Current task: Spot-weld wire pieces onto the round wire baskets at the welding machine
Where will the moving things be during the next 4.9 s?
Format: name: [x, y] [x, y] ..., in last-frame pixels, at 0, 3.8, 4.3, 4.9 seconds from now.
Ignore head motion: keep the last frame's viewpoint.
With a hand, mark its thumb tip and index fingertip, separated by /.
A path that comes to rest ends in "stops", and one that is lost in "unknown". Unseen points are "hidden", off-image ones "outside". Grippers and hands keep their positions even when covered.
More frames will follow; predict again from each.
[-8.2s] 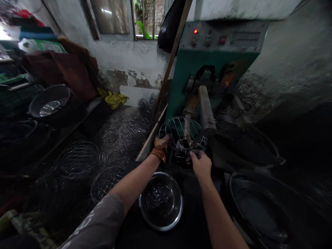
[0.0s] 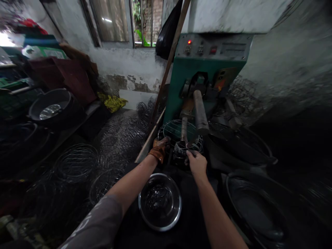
right hand: [186, 150]/[185, 152] [184, 158]/[185, 160] [185, 156]/[186, 157] [187, 151]/[187, 153]

